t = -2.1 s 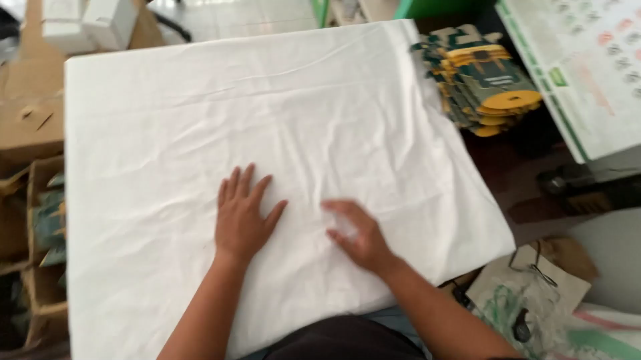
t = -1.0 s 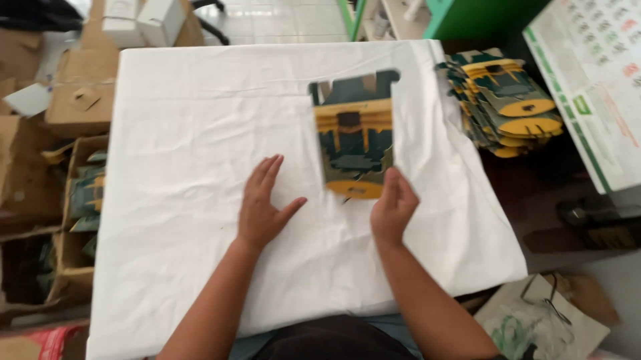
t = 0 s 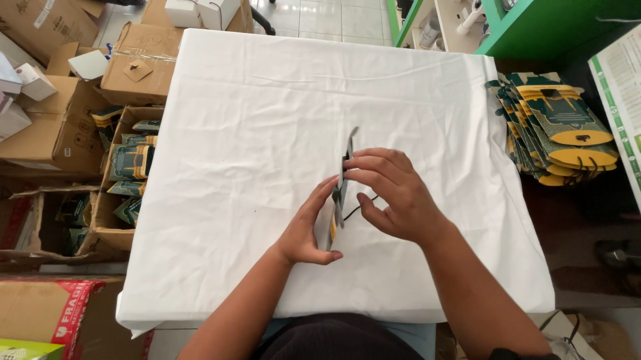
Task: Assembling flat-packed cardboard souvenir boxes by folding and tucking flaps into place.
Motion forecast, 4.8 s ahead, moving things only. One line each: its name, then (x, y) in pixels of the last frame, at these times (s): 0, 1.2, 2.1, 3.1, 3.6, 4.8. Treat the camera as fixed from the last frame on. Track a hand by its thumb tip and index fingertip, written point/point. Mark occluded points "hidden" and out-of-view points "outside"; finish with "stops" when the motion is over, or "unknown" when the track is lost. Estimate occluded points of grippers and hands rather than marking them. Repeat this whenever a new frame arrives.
green and yellow cardboard souvenir box: (340, 195) (351, 212) (348, 196) (359, 196) (364, 194) (360, 203)
left hand: (344, 261)/(339, 178) (355, 244)/(354, 247) (327, 203)/(338, 198) (348, 205)/(358, 204) (369, 236)/(369, 221) (353, 224)/(353, 206)
right hand: (356, 192)/(345, 176) (357, 233)/(355, 237) (367, 206)/(360, 197) (379, 230)/(374, 209) (381, 240)/(379, 227) (372, 225)/(380, 215)

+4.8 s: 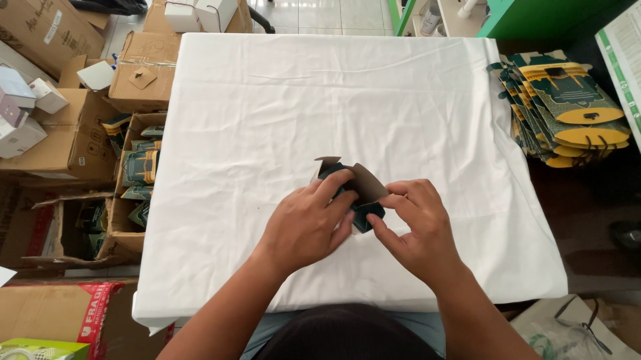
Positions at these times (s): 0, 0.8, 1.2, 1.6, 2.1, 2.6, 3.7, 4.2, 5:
green and yellow cardboard souvenir box: (354, 193) (348, 194) (343, 190) (344, 186) (347, 196) (352, 200) (348, 200) (351, 204) (369, 216)
left hand: (351, 215)/(351, 198) (339, 210)/(345, 209) (357, 226)/(354, 202) (359, 222)/(360, 197) (337, 216)/(315, 167) (337, 220)/(329, 178) (342, 225)/(346, 187) (335, 225)/(343, 196) (324, 235)/(338, 225)
right hand: (370, 215)/(377, 204) (366, 204)/(361, 191) (351, 235)/(355, 186) (358, 231)/(363, 199) (375, 219)/(365, 199) (353, 219)/(339, 205) (350, 192)/(352, 194) (353, 217)/(356, 210) (368, 264)/(388, 215)

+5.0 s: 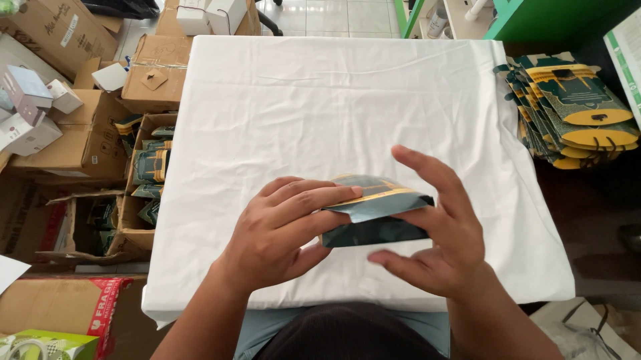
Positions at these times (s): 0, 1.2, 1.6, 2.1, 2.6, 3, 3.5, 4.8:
green and yellow cardboard souvenir box: (375, 211) (354, 204) (345, 212) (355, 232) (364, 233) (355, 225) (349, 201) (373, 208)
left hand: (331, 229)/(344, 219) (401, 285)/(317, 168) (377, 256)/(342, 182) (377, 282)/(349, 224) (380, 292)/(353, 225) (382, 281)/(345, 220) (373, 268)/(335, 209) (359, 264)/(352, 231)
right hand: (373, 258)/(393, 211) (363, 243)/(380, 215) (364, 252)/(372, 231) (372, 256)/(379, 223) (385, 229)/(411, 204) (376, 228)/(376, 208) (351, 245)/(402, 173) (405, 259)/(444, 196)

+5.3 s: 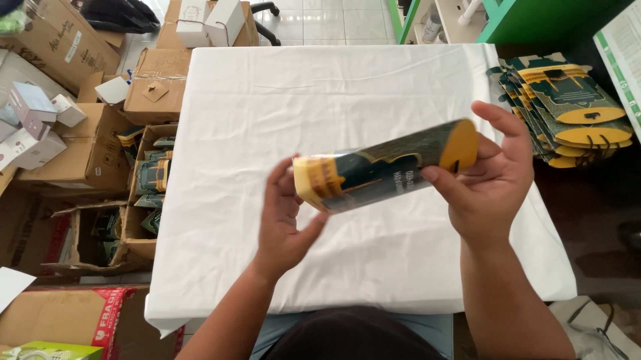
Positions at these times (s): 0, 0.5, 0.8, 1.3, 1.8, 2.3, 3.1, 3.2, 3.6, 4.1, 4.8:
green and yellow cardboard souvenir box: (386, 168) (334, 191) (338, 186) (337, 186) (335, 190) (345, 192) stops
left hand: (328, 210)/(295, 158) (342, 210)/(317, 161) (334, 207)/(320, 179) (337, 211)/(325, 183) (334, 213)/(321, 184) (344, 205)/(349, 190) (336, 208)/(335, 179) (337, 208)/(337, 191) (336, 204)/(344, 193) (341, 205)/(344, 202) (338, 203)/(331, 203)
right hand: (426, 172)/(481, 112) (346, 189)/(336, 174) (372, 189)/(368, 145) (362, 182)/(357, 184) (363, 190)/(355, 187) (362, 190)/(360, 182) (367, 204)/(369, 177) (368, 204)/(365, 188) (370, 203)/(366, 197) (373, 203)/(369, 194) (364, 200)/(363, 197)

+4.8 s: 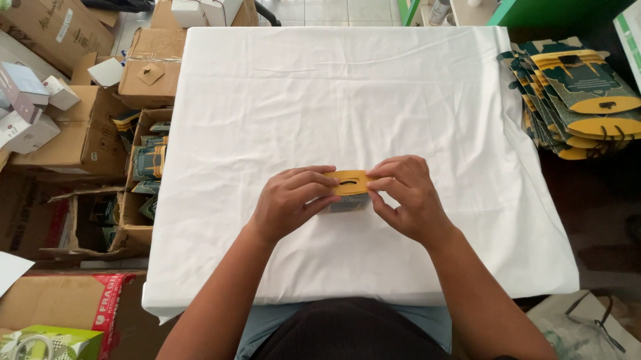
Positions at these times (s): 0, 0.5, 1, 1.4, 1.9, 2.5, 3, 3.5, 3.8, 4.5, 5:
green and yellow cardboard souvenir box: (349, 189) (343, 191) (350, 192) (347, 203) (353, 217) (347, 177) (151, 144) (144, 194) stops
left hand: (339, 195)/(332, 195) (338, 197)/(338, 194) (337, 197)/(336, 196) (332, 177)/(317, 157) (282, 132)/(301, 160) (372, 226)/(329, 142) (132, 167)/(134, 168) (92, 165)/(80, 187) (234, 142)/(214, 126) (339, 184)/(332, 158) (339, 182)/(332, 157)
right hand: (366, 192)/(365, 188) (348, 179)/(354, 181) (349, 177)/(339, 147) (390, 156)/(378, 158) (416, 134)/(403, 155) (401, 140)/(360, 147) (352, 208)/(347, 210) (344, 228)/(344, 228) (343, 225)/(342, 228) (519, 103)/(519, 110) (547, 102)/(564, 95)

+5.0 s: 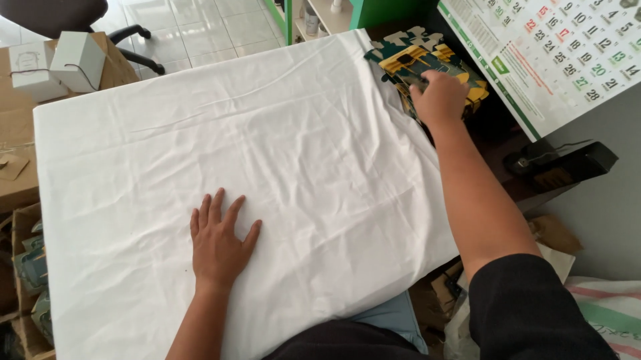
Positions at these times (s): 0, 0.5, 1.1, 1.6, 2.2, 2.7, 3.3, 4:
green and yellow cardboard souvenir box: (426, 66) (331, 101) (260, 211) (233, 270) (250, 238) (243, 226) (238, 240) (221, 245)
left hand: (257, 221)/(242, 199) (256, 219)/(232, 191) (248, 224)/(223, 203) (292, 266)/(198, 212) (282, 266)/(220, 199) (266, 237)/(207, 214) (278, 233)/(203, 226) (259, 255)/(236, 236)
right hand: (413, 87)/(423, 78) (374, 141)/(371, 132) (292, 216)/(294, 192) (281, 289)/(279, 263) (284, 227)/(287, 228) (276, 251)/(286, 236) (266, 237)/(263, 224) (256, 249)/(250, 242)

